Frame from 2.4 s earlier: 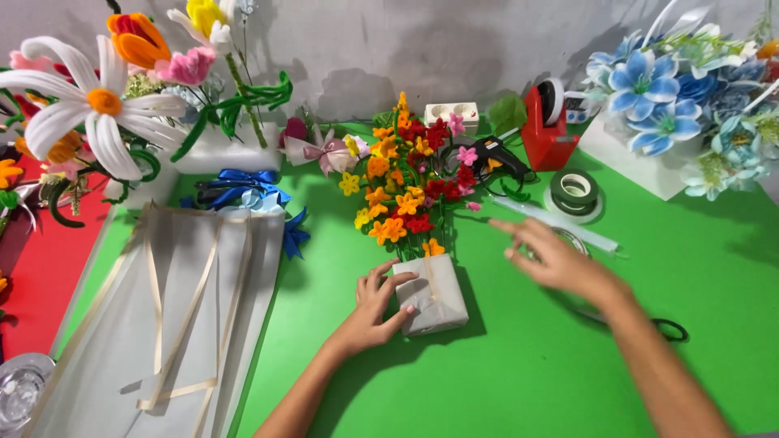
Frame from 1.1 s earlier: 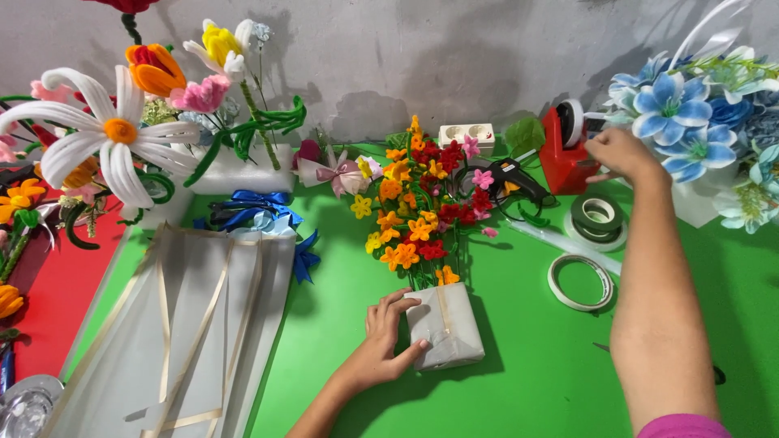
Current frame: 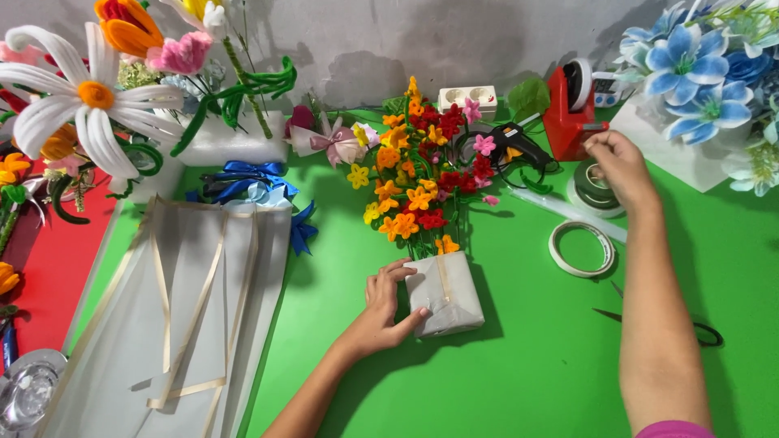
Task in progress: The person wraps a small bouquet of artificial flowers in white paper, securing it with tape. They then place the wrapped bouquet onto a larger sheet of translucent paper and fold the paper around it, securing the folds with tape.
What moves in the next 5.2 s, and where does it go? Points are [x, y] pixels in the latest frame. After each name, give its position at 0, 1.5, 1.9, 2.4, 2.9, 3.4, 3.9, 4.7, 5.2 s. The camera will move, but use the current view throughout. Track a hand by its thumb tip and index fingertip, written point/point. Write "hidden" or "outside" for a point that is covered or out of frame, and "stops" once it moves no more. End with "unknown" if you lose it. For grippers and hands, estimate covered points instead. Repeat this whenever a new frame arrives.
left hand: [425, 311]/[416, 275] [440, 328]/[449, 309] [439, 328]/[448, 308] [439, 327]/[449, 309] [436, 330]/[445, 307] [446, 336]/[461, 302] [442, 321]/[461, 300] [436, 340]/[418, 257] [437, 351]/[418, 265]
right hand: [589, 147]/[586, 146] [472, 304]/[476, 298] [478, 295]/[476, 288] [504, 322]/[480, 316] [505, 328]/[479, 322] [504, 327]/[473, 310] [508, 325]/[476, 316] [501, 315]/[458, 300] [506, 316]/[465, 276]

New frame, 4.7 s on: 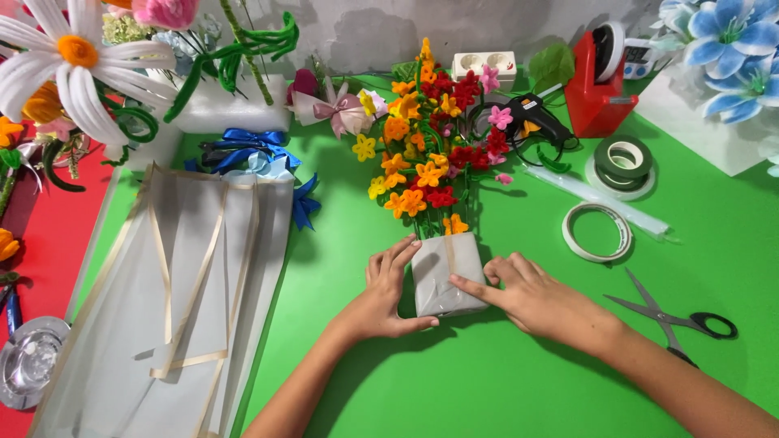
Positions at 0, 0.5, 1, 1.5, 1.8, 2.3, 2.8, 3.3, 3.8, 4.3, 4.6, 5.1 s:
translucent white sheet with gold border: hidden hidden hidden hidden hidden hidden hidden [259, 297] [255, 304] [283, 314] [279, 316] [243, 352]
light blue ribbon bow: [267, 168] [267, 168] [267, 168] [267, 168] [267, 168] [267, 168] [267, 168] [267, 168] [267, 168] [266, 158] [249, 160] [249, 160]
left hand: [438, 325]/[422, 240] [438, 336]/[422, 248] [436, 323]/[420, 253] [434, 324]/[418, 253] [434, 332]/[421, 256] [393, 364]/[394, 322] [256, 347]/[247, 328] [246, 320]/[227, 279] [240, 316]/[227, 287] [236, 315]/[223, 285] [216, 395]/[194, 350] outside
right hand: [505, 301]/[461, 284] [510, 302]/[471, 261] [499, 301]/[478, 252] [491, 305]/[477, 259] [492, 305]/[477, 261] [502, 296]/[488, 256] [510, 291]/[495, 252] [321, 324]/[309, 318] [295, 307]/[271, 295] [337, 313]/[321, 281] [341, 429]/[308, 410] [271, 365]/[252, 362]

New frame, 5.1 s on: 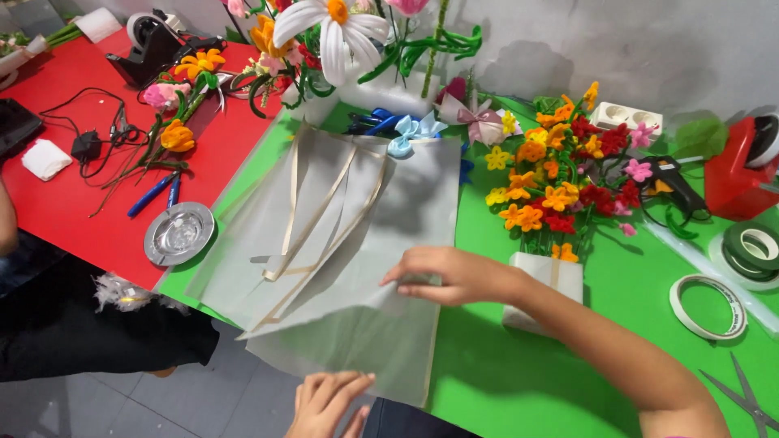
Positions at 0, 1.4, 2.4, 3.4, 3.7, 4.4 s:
translucent white sheet with gold border: [383, 274] [407, 265] [396, 257] [397, 269] stops
large translucent wrapping sheet: [396, 365] [396, 365] [396, 365] [311, 331] [311, 332] [335, 340]
left hand: [366, 406]/[371, 378] [335, 351]/[324, 300] [283, 333]/[247, 301] [260, 349]/[255, 343] [299, 354]/[295, 346] [335, 345]/[335, 354]
right hand: [403, 293]/[384, 286] [481, 349]/[468, 331] [411, 375]/[379, 339] [388, 337]/[373, 321] [387, 328]/[371, 315] [342, 322]/[349, 324]

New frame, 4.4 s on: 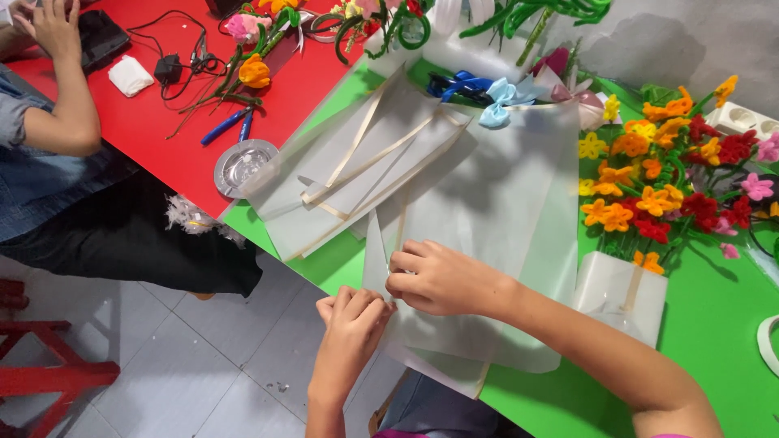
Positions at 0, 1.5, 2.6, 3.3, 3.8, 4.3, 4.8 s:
translucent white sheet with gold border: [469, 243] [474, 244] [476, 234] [483, 230] [485, 249] [498, 280] [529, 334]
large translucent wrapping sheet: [402, 304] [401, 298] [473, 278] stops
left hand: [386, 307]/[386, 317] [402, 308]/[391, 320] [427, 326]/[434, 307] [445, 340]/[451, 316] [439, 348]/[443, 317] [400, 325]/[409, 296] [379, 339]/[447, 320]
right hand: [397, 286]/[404, 290] [393, 250]/[394, 248] unknown

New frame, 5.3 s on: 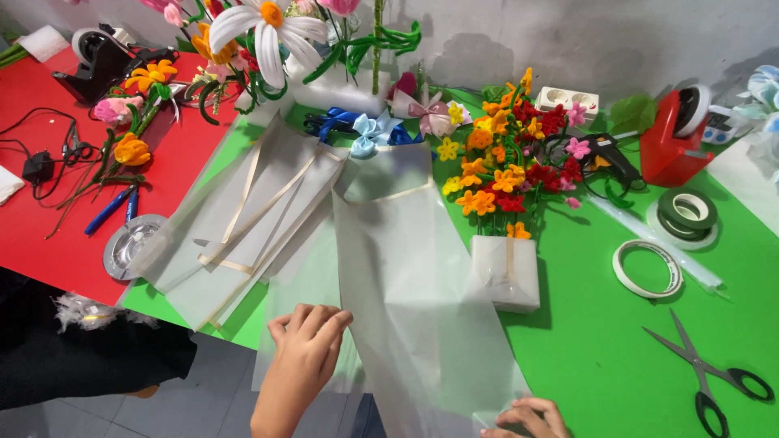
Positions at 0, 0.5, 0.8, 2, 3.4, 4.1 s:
translucent white sheet with gold border: [420, 310] [382, 286] [370, 285] [385, 280] [390, 279] [380, 275]
left hand: [331, 330]/[349, 321] [315, 318]/[302, 285] [328, 340]/[316, 321] [396, 330]/[385, 285] [398, 322]/[385, 277] [430, 372]/[438, 324]
right hand: outside/[488, 429] [457, 411]/[442, 383] [453, 410]/[439, 385] [463, 406]/[456, 385] [466, 406]/[457, 365] [476, 403]/[467, 357]

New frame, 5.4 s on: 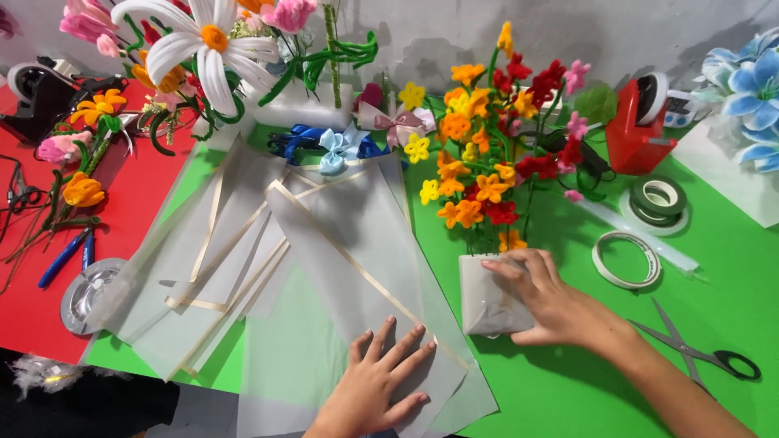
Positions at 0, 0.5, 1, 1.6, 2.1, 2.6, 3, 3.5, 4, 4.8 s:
bouquet of orange, red and yellow flowers with white wrapped base: [502, 207] [563, 215] [572, 227] [586, 227] [601, 236] [601, 237] [597, 239] [585, 250] [530, 282] [525, 285]
translucent white sheet with gold border: [371, 298] [373, 289] [372, 286] [401, 279] [440, 281] [452, 287] [457, 283] [456, 287] [453, 286] [450, 285]
large translucent wrapping sheet: [304, 322] [304, 322] [304, 322] [324, 304] [363, 290] [375, 290] [381, 285] stops
left hand: [427, 395]/[433, 343] [431, 393]/[428, 332] [437, 355]/[436, 311] [453, 356]/[463, 315] [477, 353]/[491, 316] [485, 360]/[504, 324] [483, 357]/[477, 333] [476, 373]/[491, 324] [474, 373]/[458, 334] [466, 379]/[468, 333]
right hand: [517, 339]/[488, 265] [554, 365]/[545, 276] [561, 375]/[551, 291] [570, 382]/[560, 302] [577, 392]/[571, 312] [579, 397]/[574, 316] [574, 399]/[569, 317] [565, 409]/[557, 334] [523, 427]/[511, 364] [517, 426]/[505, 364]

